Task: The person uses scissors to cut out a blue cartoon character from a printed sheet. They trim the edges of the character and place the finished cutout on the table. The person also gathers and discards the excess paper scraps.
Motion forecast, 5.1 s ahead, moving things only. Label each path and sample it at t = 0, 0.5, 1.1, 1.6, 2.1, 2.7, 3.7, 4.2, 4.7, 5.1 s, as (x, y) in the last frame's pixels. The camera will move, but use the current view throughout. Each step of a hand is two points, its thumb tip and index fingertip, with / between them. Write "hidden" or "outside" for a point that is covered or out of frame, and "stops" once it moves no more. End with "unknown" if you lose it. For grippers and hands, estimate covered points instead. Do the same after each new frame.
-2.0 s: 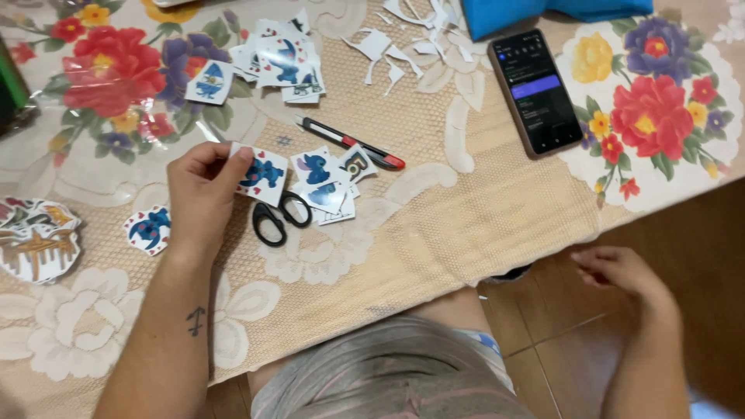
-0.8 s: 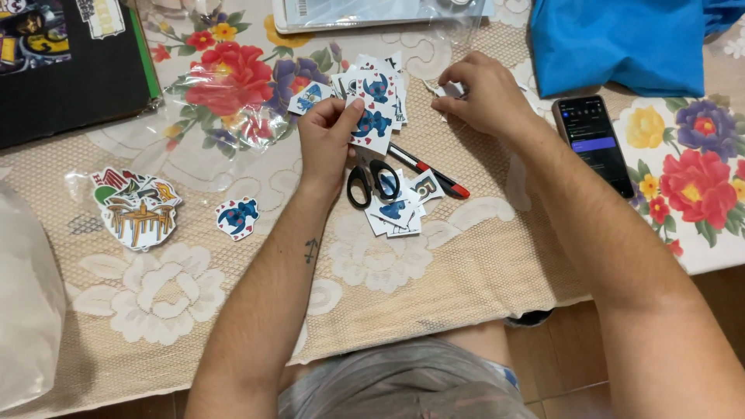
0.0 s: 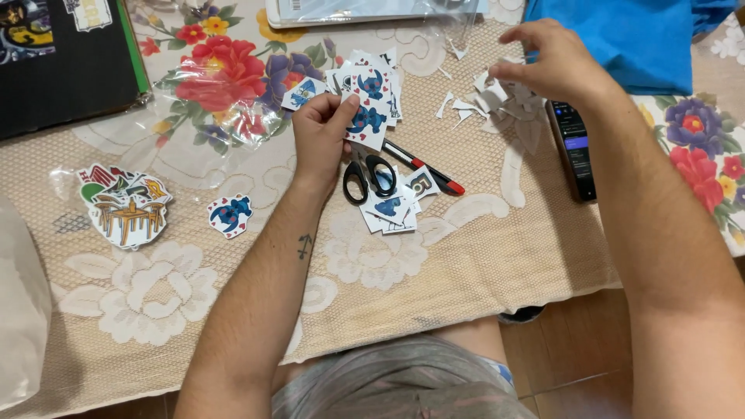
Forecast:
square printed sheet with blue Stitch character and hearts: (367, 121) (369, 134) stops
bunch of white paper scraps: (495, 95) (482, 93) (478, 96) (464, 97) (456, 93) (478, 100) (486, 85) (446, 64) (429, 51) (389, 49)
left hand: (355, 96)/(353, 113) (358, 115)/(346, 97) (483, 116)/(459, 69) (434, 80)/(451, 50) (444, 76)/(458, 52) (454, 89)/(480, 67) (489, 64)/(487, 64) (431, 33)/(440, 31) (426, 14)/(433, 29) outside/(387, 16)
right hand: (491, 75)/(497, 49) (483, 100)/(491, 54) (511, 87)/(517, 67) (497, 55)/(498, 45) (455, 76)/(463, 55) (517, 85)/(500, 74) (519, 67)/(498, 60) (468, 19)/(451, 33) unknown

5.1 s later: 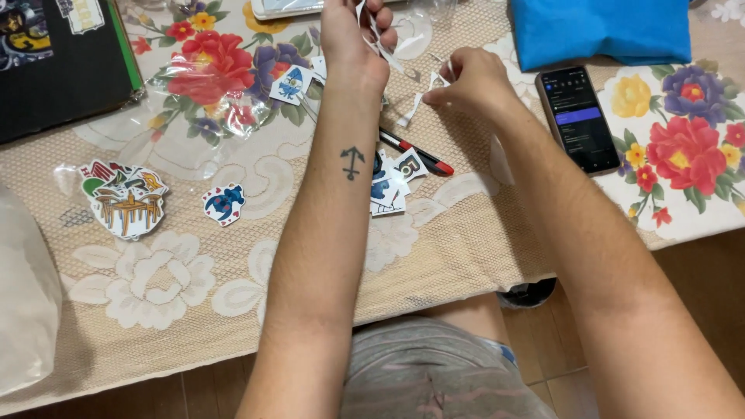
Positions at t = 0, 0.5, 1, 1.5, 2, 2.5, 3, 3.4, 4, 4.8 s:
bunch of white paper scraps: (375, 33) (392, 64) (371, 34) (352, 44) (350, 49) (351, 53) (356, 61) (353, 61) (377, 59) (385, 53)
left hand: outside outside/(392, 21) outside/(368, 10) outside/(342, 23) outside/(338, 28) (334, 7)/(342, 33) (342, 17)/(342, 42) (338, 19)/(339, 45) (368, 20)/(372, 35) (370, 25)/(369, 6)
right hand: (421, 98)/(443, 79) (400, 22)/(402, 19) (450, 18)/(469, 13) (451, 57)/(453, 57) (422, 112)/(418, 75) (419, 28)/(421, 18) (381, 17)/(366, 8) (413, 122)/(413, 111) (382, 58)/(381, 55) (396, 46)/(388, 42)

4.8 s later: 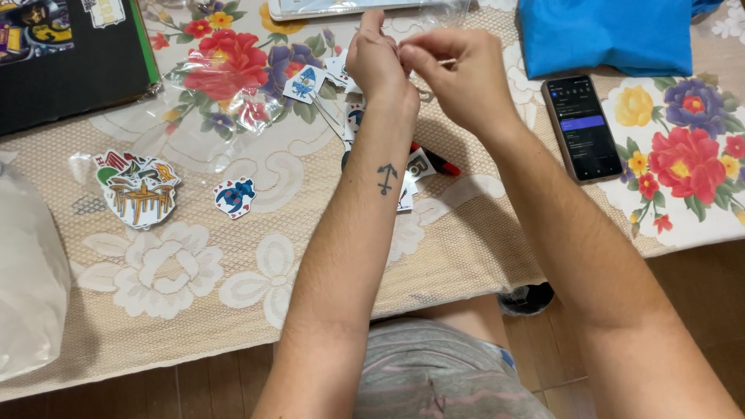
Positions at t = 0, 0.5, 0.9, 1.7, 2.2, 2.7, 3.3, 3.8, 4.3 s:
bunch of white paper scraps: (398, 56) (463, 59) (503, 48) (732, 195) (581, 306) hidden hidden hidden hidden
left hand: (385, 28)/(385, 10) (443, 4)/(448, 24) (501, 15)/(496, 49) (680, 103)/(646, 51) (603, 71)/(577, 64) (526, 45)/(506, 31) (305, 135)/(296, 111) (294, 138)/(289, 127) (298, 138)/(293, 134)
right hand: (412, 48)/(403, 43) (517, 16)/(470, 21) (515, 13)/(480, 35) outside (609, 294)/(592, 300) (741, 258)/(732, 269) (410, 114)/(410, 98) (472, 97)/(468, 85) (603, 127)/(620, 120)

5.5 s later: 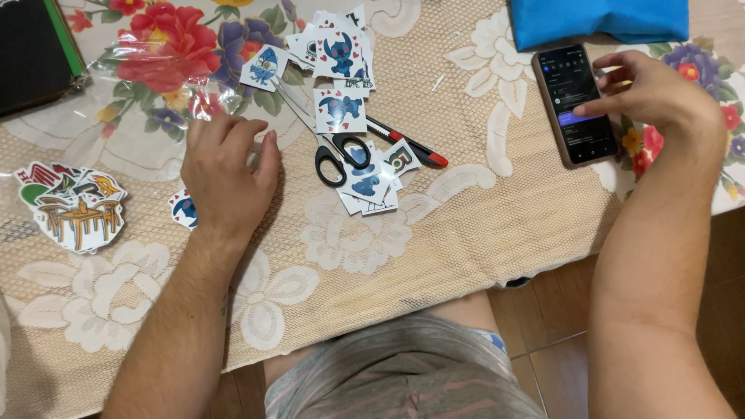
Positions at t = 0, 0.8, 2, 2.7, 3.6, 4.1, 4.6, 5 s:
black-handled scissors: (320, 139) (320, 139) (320, 139) (372, 134) (425, 86) (437, 100) (421, 106) (421, 110)
square printed sheet with blue Stitch character and hearts: (340, 111) (340, 111) (340, 111) (340, 111) (334, 109) (354, 100) (378, 126) (377, 128)
left hand: (267, 131)/(264, 130) (267, 132)/(264, 132) (327, 184)/(328, 182) (361, 210)/(383, 204) (333, 126)/(308, 89) (365, 114)/(359, 105) (385, 122)/(383, 118) (386, 122)/(381, 124)
right hand: (582, 113)/(598, 69) (522, 48)/(530, 25) (364, 190)/(340, 164) (395, 166)/(363, 155) (431, 104)/(408, 89) (401, 131)/(415, 110) (389, 148)/(408, 133) (390, 148)/(412, 135)

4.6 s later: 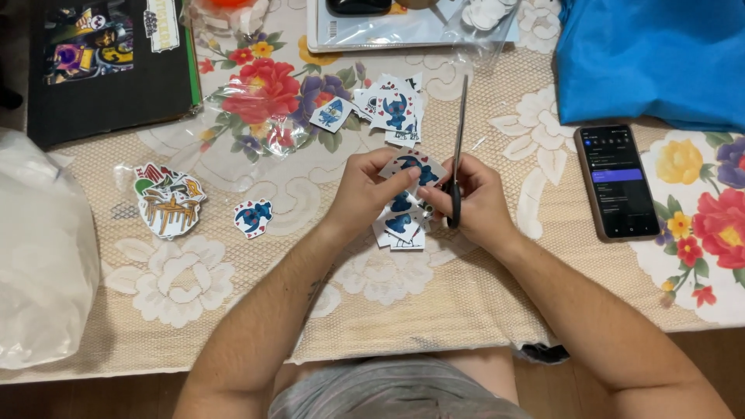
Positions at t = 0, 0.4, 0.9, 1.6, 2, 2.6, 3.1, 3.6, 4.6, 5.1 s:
black-handled scissors: (458, 161) (456, 164) (465, 163) (451, 190) stops
left hand: (420, 170)/(420, 166) (420, 170)/(417, 171) (429, 168)/(425, 175) (422, 168)/(422, 169) (424, 168)/(425, 172) (423, 170)/(424, 173) (424, 168)/(423, 173) (418, 165)/(417, 169) (426, 175)/(425, 174) (428, 175)/(427, 182)
right hand: (420, 192)/(439, 182) (421, 193)/(443, 184) (424, 187)/(447, 185) (417, 217)/(432, 218) (412, 218)/(428, 221) (414, 211)/(430, 213) (421, 211)/(437, 219) (421, 212)/(436, 219) (415, 219)/(433, 226) (413, 218)/(430, 224)

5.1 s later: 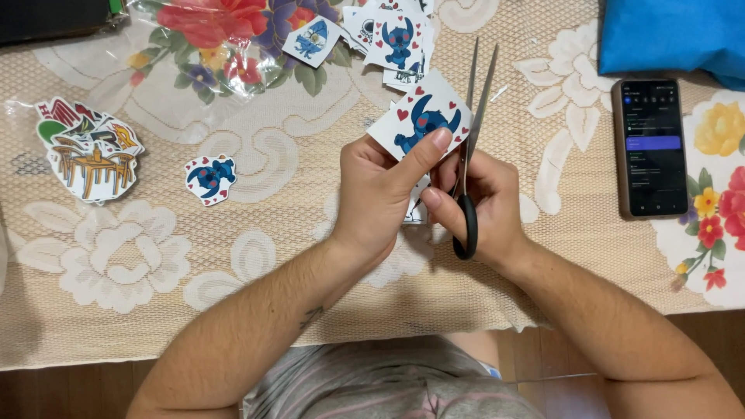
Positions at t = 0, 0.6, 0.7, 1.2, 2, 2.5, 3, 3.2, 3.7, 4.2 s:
square printed sheet with blue Stitch character and hearts: (421, 122) (422, 115) (421, 113) (416, 107) (427, 114) (428, 116) (427, 120) (426, 117) (422, 110) (419, 104)
left hand: (447, 139)/(443, 148) (450, 123)/(433, 147) (447, 119)/(425, 149) (433, 115)/(408, 148) (448, 118)/(435, 135) (452, 121)/(434, 141) (455, 129)/(446, 127) (454, 128)/(447, 121) (446, 120)/(415, 149) (436, 112)/(421, 134)

